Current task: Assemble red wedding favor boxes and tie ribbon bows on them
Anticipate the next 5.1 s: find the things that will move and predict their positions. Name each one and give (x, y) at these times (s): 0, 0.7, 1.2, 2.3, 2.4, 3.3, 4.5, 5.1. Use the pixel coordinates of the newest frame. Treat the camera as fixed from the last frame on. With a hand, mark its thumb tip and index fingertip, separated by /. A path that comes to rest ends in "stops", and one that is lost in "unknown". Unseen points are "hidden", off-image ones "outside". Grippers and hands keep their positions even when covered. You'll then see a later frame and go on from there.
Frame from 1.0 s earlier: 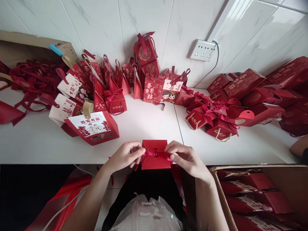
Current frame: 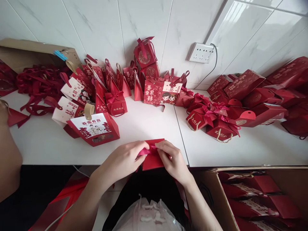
left hand: (142, 155)/(146, 155) (147, 153)/(146, 158) (156, 144)/(164, 147) (146, 147)/(151, 147) (147, 152)/(153, 147) (156, 148)/(155, 149) (153, 149)/(152, 151) (143, 155)/(142, 162)
right hand: (159, 150)/(150, 150) (157, 151)/(154, 144) (156, 151)/(151, 152) (155, 149)/(157, 150) (155, 149)/(157, 150) (161, 148)/(159, 151) (170, 157)/(162, 156) (179, 160)/(172, 158)

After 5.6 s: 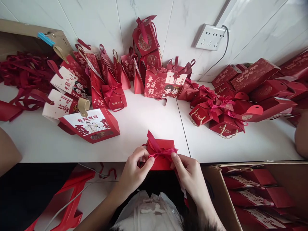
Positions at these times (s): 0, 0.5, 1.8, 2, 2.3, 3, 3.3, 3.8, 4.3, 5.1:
left hand: (151, 156)/(146, 164) (150, 154)/(144, 161) (148, 147)/(140, 156) (148, 147)/(140, 155) (148, 146)/(139, 154) (152, 133)/(149, 137) (157, 132)/(155, 136) (154, 149)/(154, 152) (158, 152)/(157, 154) (158, 152)/(159, 153)
right hand: (172, 153)/(174, 171) (172, 153)/(175, 160) (175, 148)/(175, 154) (175, 148)/(176, 154) (178, 148)/(176, 154) (178, 134)/(176, 139) (166, 126)/(166, 125) (155, 135)/(155, 139) (154, 136)/(153, 139) (158, 128)/(158, 131)

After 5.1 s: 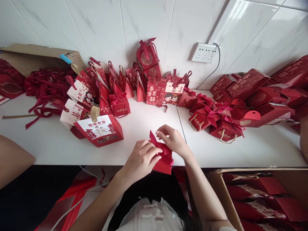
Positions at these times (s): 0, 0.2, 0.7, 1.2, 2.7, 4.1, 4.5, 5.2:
left hand: (159, 154)/(160, 155) (159, 154)/(160, 156) (160, 154)/(160, 157) (148, 149)/(139, 158) (153, 154)/(145, 160) (163, 155)/(165, 159) (163, 155)/(165, 158) (151, 153)/(145, 162)
right hand: (159, 132)/(159, 135) (174, 132)/(173, 140) (164, 133)/(165, 138) (169, 160)/(180, 171) (169, 144)/(172, 149) (176, 134)/(172, 141) (168, 137)/(169, 142) (175, 152)/(180, 165)

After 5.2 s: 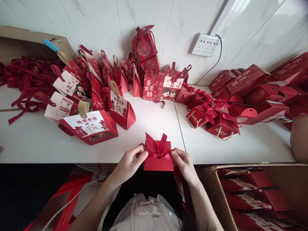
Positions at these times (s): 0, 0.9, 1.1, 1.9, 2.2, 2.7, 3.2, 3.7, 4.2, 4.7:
red favor box with ribbon bow: (158, 155) (152, 146) (151, 146) (155, 149) (158, 152) (174, 168) (209, 192) outside outside outside
left hand: (147, 151)/(139, 161) (119, 138)/(123, 147) (126, 141)/(126, 146) (147, 154)/(144, 137) (144, 143)/(144, 142) (170, 196)/(176, 202) (169, 165)/(170, 167) (218, 199)/(234, 198) outside outside
right hand: (171, 150)/(176, 162) (182, 148)/(185, 140) (168, 161)/(173, 141) (158, 164)/(170, 131) (160, 166)/(176, 135) (172, 180)/(203, 154) (201, 204)/(253, 192) outside/(298, 228) outside/(286, 223) outside/(285, 229)

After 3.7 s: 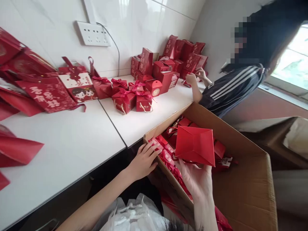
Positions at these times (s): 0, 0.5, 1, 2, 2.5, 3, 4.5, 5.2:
red favor box with ribbon bow: (195, 146) (192, 153) (194, 160) (197, 163) (193, 179) (190, 175) hidden hidden
red and white box with gold loop: (3, 181) (3, 181) (3, 181) (3, 181) (3, 181) (3, 181) outside outside
red and white box with gold loop: (17, 149) (17, 149) (17, 149) (17, 149) (17, 149) (17, 149) (83, 139) (84, 157)
left hand: (154, 160)/(162, 152) (164, 177)/(172, 163) (173, 183)/(183, 157) (162, 163)/(164, 153) (163, 163)/(164, 154) (138, 146)/(144, 146) outside (30, 155)/(35, 157)
right hand: (206, 152)/(184, 144) (201, 153)/(179, 146) (203, 159)/(178, 149) (199, 170)/(204, 159) (195, 171)/(188, 177) (188, 148)/(190, 157) (68, 150)/(73, 139) (33, 156)/(29, 150)

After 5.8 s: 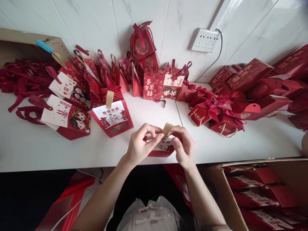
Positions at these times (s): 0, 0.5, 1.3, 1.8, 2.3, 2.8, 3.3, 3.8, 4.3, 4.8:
left hand: (162, 135)/(154, 139) (160, 137)/(168, 132) (160, 137)/(167, 133) (160, 137)/(167, 133) (160, 137)/(167, 134) (161, 138)/(168, 134) (161, 137)/(165, 135) (160, 136)/(165, 135) (159, 139)/(160, 138) (160, 138)/(159, 138)
right hand: (171, 137)/(167, 131) (165, 138)/(166, 139) (166, 138)/(165, 139) (166, 138)/(165, 139) (166, 138)/(166, 139) (167, 138)/(165, 139) (165, 140)/(166, 141) (166, 138)/(165, 140) (166, 140)/(166, 141) (166, 139)/(167, 142)

